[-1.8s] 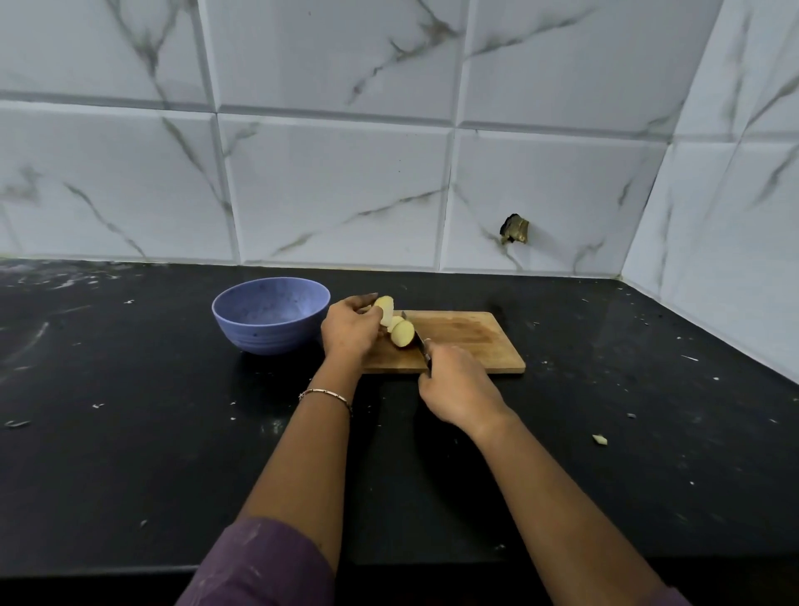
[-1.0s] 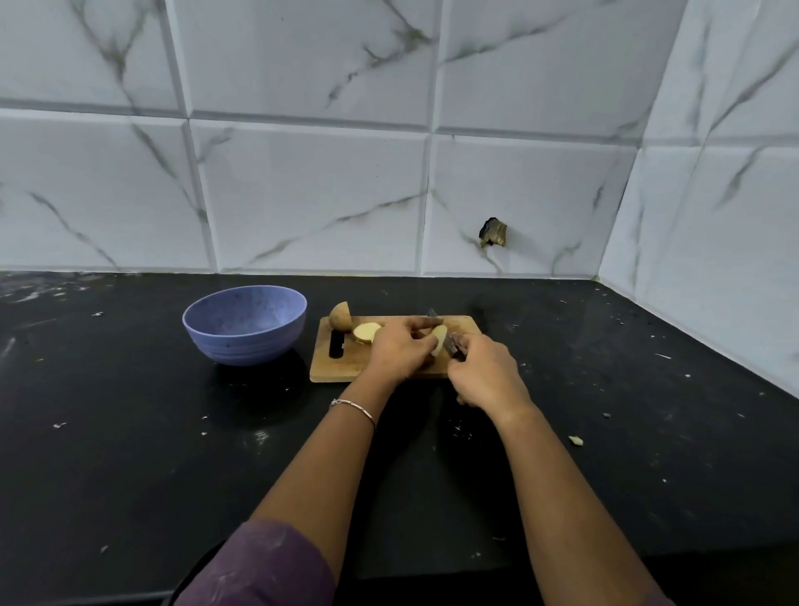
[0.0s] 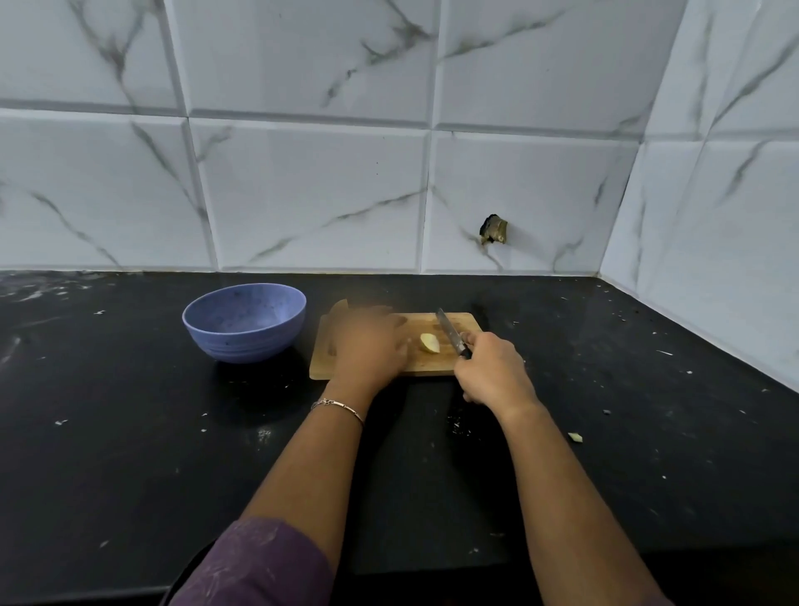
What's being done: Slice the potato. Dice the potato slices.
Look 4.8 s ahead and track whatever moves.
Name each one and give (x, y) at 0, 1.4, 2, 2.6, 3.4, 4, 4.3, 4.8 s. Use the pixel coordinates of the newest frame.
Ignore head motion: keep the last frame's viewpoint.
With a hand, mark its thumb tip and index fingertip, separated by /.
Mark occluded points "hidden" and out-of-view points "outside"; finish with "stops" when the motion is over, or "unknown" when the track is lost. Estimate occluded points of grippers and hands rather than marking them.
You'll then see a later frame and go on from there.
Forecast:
small kitchen knife with black handle: (456, 337) (446, 347) (437, 340) (431, 345) (433, 344) (439, 337) (444, 337) (439, 344)
left hand: (407, 336)/(403, 315) (422, 332)/(420, 332) (418, 333)/(421, 335) (425, 335)/(419, 337) (425, 335)/(418, 339) (426, 336)/(418, 334) (421, 334)/(416, 334) (415, 334)/(414, 333)
right hand: (465, 358)/(456, 338) (454, 367)/(453, 332) (444, 380)/(437, 362) (446, 369)/(435, 365) (454, 366)/(441, 355) (456, 364)/(446, 333) (454, 364)/(446, 324) (448, 366)/(443, 330)

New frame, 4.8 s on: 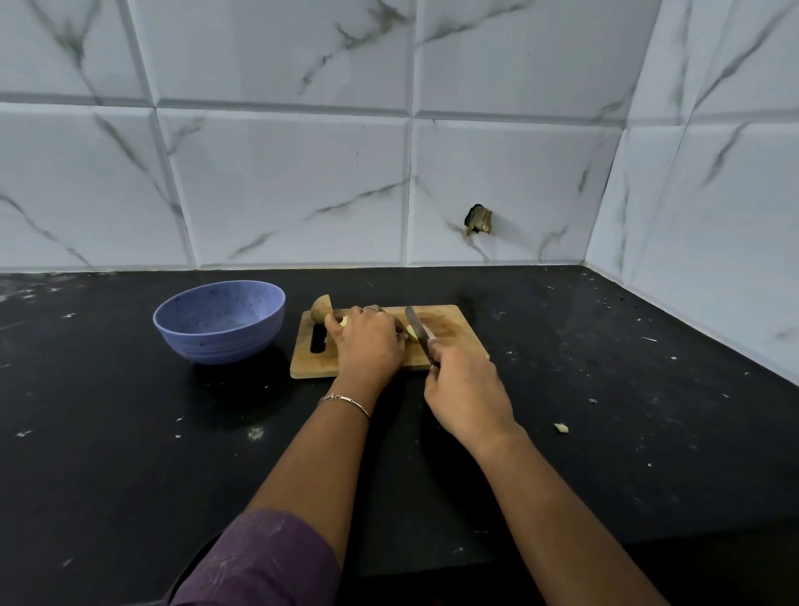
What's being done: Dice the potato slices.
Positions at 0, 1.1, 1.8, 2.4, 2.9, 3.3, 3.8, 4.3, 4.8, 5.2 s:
small kitchen knife with black handle: (423, 337) (414, 331) (406, 344) (426, 340) (400, 344) (445, 330) stops
pale yellow potato slice: (411, 332) (416, 332) (416, 332) (416, 332) (416, 332) (426, 332) stops
left hand: (400, 329)/(399, 327) (401, 328)/(400, 335) (379, 327)/(389, 324) (354, 319)/(367, 305) (364, 312)/(371, 301) (430, 332)/(430, 321) (426, 328)/(422, 327) (429, 331)/(426, 331) (413, 327)/(418, 311) (409, 326)/(411, 325)
right hand: (432, 360)/(427, 323) (426, 364)/(417, 353) (414, 364)/(409, 327) (436, 362)/(429, 334) (413, 367)/(405, 333) (457, 348)/(450, 316) (464, 352)/(460, 316) (468, 349)/(460, 322) (475, 352)/(467, 323) (472, 356)/(461, 323)

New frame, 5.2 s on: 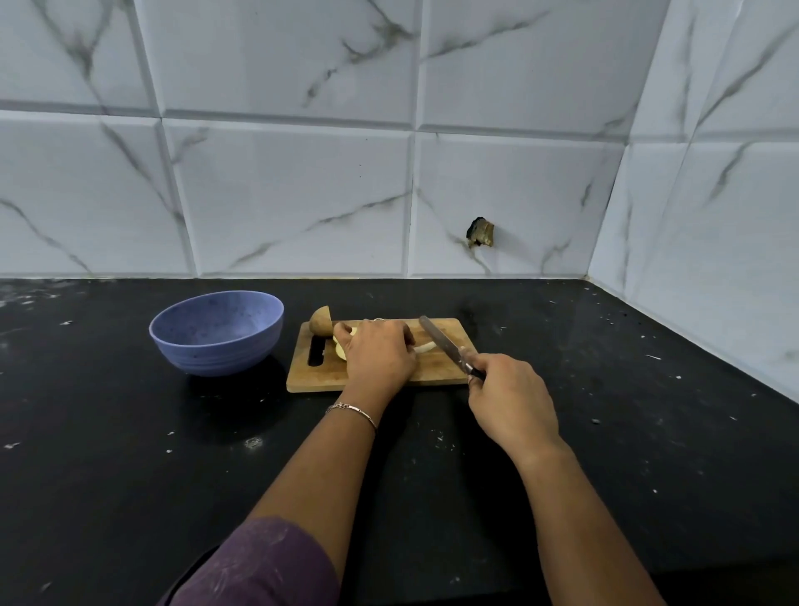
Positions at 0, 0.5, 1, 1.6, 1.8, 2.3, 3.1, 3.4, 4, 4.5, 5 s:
small kitchen knife with black handle: (451, 347) (437, 353) (433, 354) (435, 353) (435, 357) (425, 355) (424, 355) (421, 357) (420, 356) (421, 361) (435, 359)
left hand: (409, 340)/(411, 339) (404, 337)/(407, 340) (403, 339)/(407, 342) (397, 341)/(399, 341) (395, 341)/(399, 342) (405, 344)/(405, 344) (396, 344)/(399, 345) (396, 345)/(401, 344) (397, 343)/(404, 343) (375, 330)/(383, 314) (366, 337)/(373, 318)
right hand: (471, 372)/(461, 338) (464, 379)/(446, 342) (457, 370)/(446, 348) (451, 373)/(441, 347) (451, 376)/(440, 346) (441, 381)/(431, 352) (438, 377)/(429, 345) (437, 382)/(427, 356) (441, 381)/(427, 356) (440, 382)/(432, 356) (455, 378)/(446, 354)

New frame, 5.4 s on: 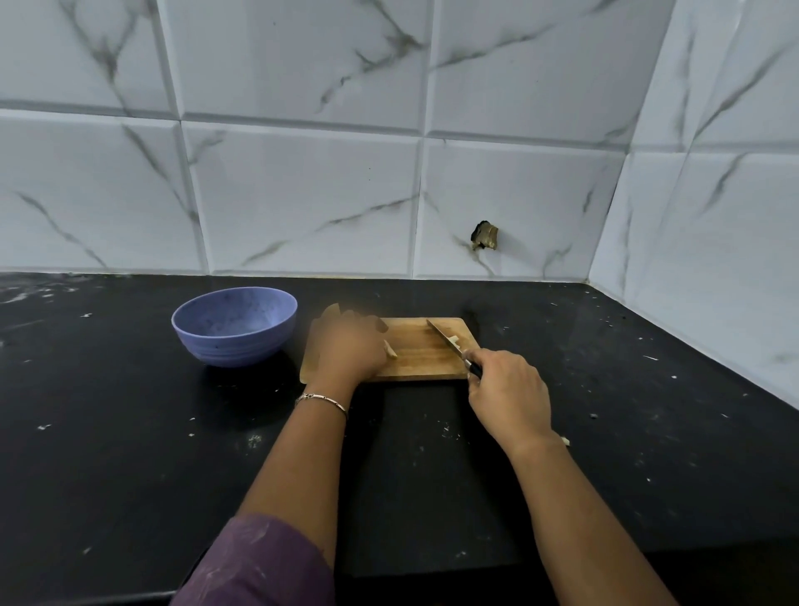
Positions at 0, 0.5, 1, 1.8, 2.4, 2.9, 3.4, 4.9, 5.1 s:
small kitchen knife with black handle: (454, 347) (448, 343) (444, 346) (436, 349) (431, 346) (433, 347) (430, 346) (433, 341) (423, 347)
left hand: (381, 340)/(384, 322) (399, 347)/(384, 341) (403, 340)/(399, 340) (412, 338)/(412, 337) (399, 340)/(402, 340) (409, 337)/(407, 339) (404, 337)/(412, 337) (396, 336)/(401, 337) (394, 336)/(396, 337)
right hand: (473, 365)/(463, 345) (464, 360)/(457, 341) (457, 364)/(452, 342) (453, 373)/(441, 345) (449, 379)/(436, 342) (448, 372)/(440, 338) (448, 374)/(436, 344) (447, 371)/(440, 329) (437, 371)/(430, 332)

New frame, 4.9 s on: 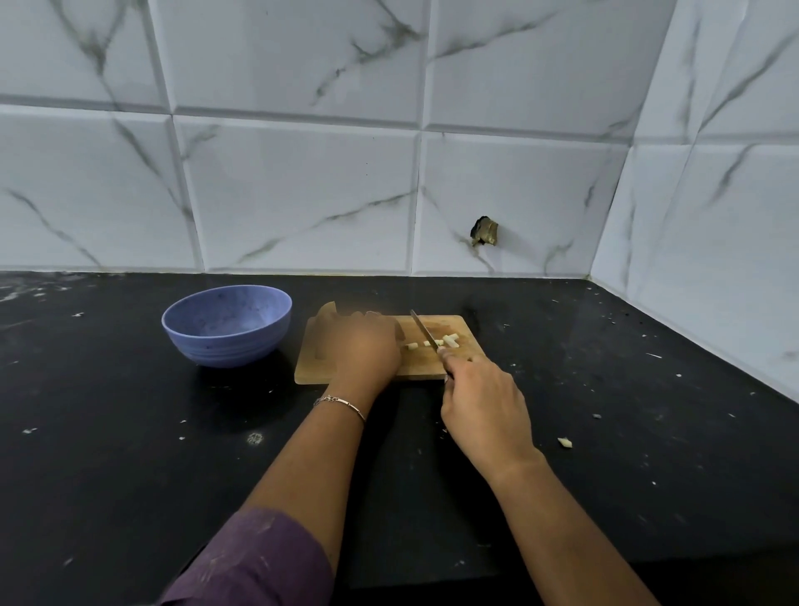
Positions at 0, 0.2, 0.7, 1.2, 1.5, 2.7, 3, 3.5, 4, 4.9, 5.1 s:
small kitchen knife with black handle: (431, 340) (421, 346) (418, 350) (429, 346) (419, 352) (439, 336) (430, 331) (429, 336) (429, 339) (418, 346) (431, 337)
left hand: (394, 335)/(399, 335) (391, 335)/(394, 336) (399, 335)/(402, 337) (394, 333)/(395, 335) (370, 315)/(386, 309) (362, 327)/(374, 312) (370, 342)/(377, 339) (405, 335)/(413, 332) (405, 340)/(405, 334) (392, 338)/(401, 338) (400, 339)/(407, 337)
right hand: (446, 370)/(438, 327) (435, 371)/(428, 331) (433, 377)/(422, 345) (449, 371)/(436, 334) (439, 375)/(430, 340) (465, 362)/(452, 328) (452, 357)/(442, 323) (447, 359)/(441, 323) (446, 362)/(438, 327) (433, 381)/(422, 352) (446, 365)/(440, 324)

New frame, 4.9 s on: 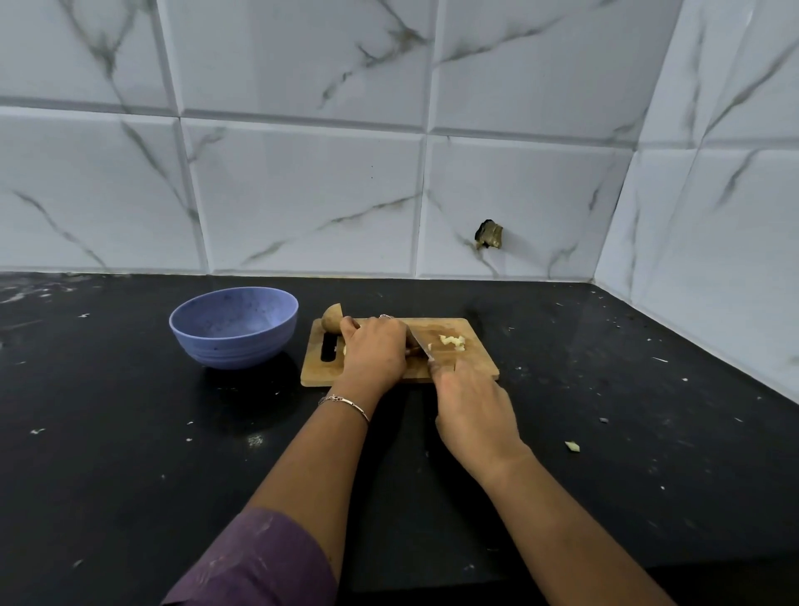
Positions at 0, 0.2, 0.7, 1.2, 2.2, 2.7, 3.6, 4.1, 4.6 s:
small kitchen knife with black handle: (424, 349) (438, 340) (433, 347) (426, 346) (422, 347) (433, 342) (422, 348) (429, 347) (421, 361)
left hand: (398, 341)/(407, 340) (406, 341)/(412, 340) (406, 340)/(409, 342) (408, 340)/(407, 341) (405, 340)/(414, 340) (405, 339)/(400, 342) (407, 338)/(412, 342) (409, 337)/(405, 341) (374, 315)/(383, 308)
right hand: (440, 384)/(428, 354) (453, 368)/(446, 327) (443, 369)/(439, 330) (442, 380)/(433, 340) (440, 379)/(427, 343) (446, 376)/(440, 329) (436, 375)/(428, 339) (446, 378)/(436, 335) (440, 381)/(433, 356)

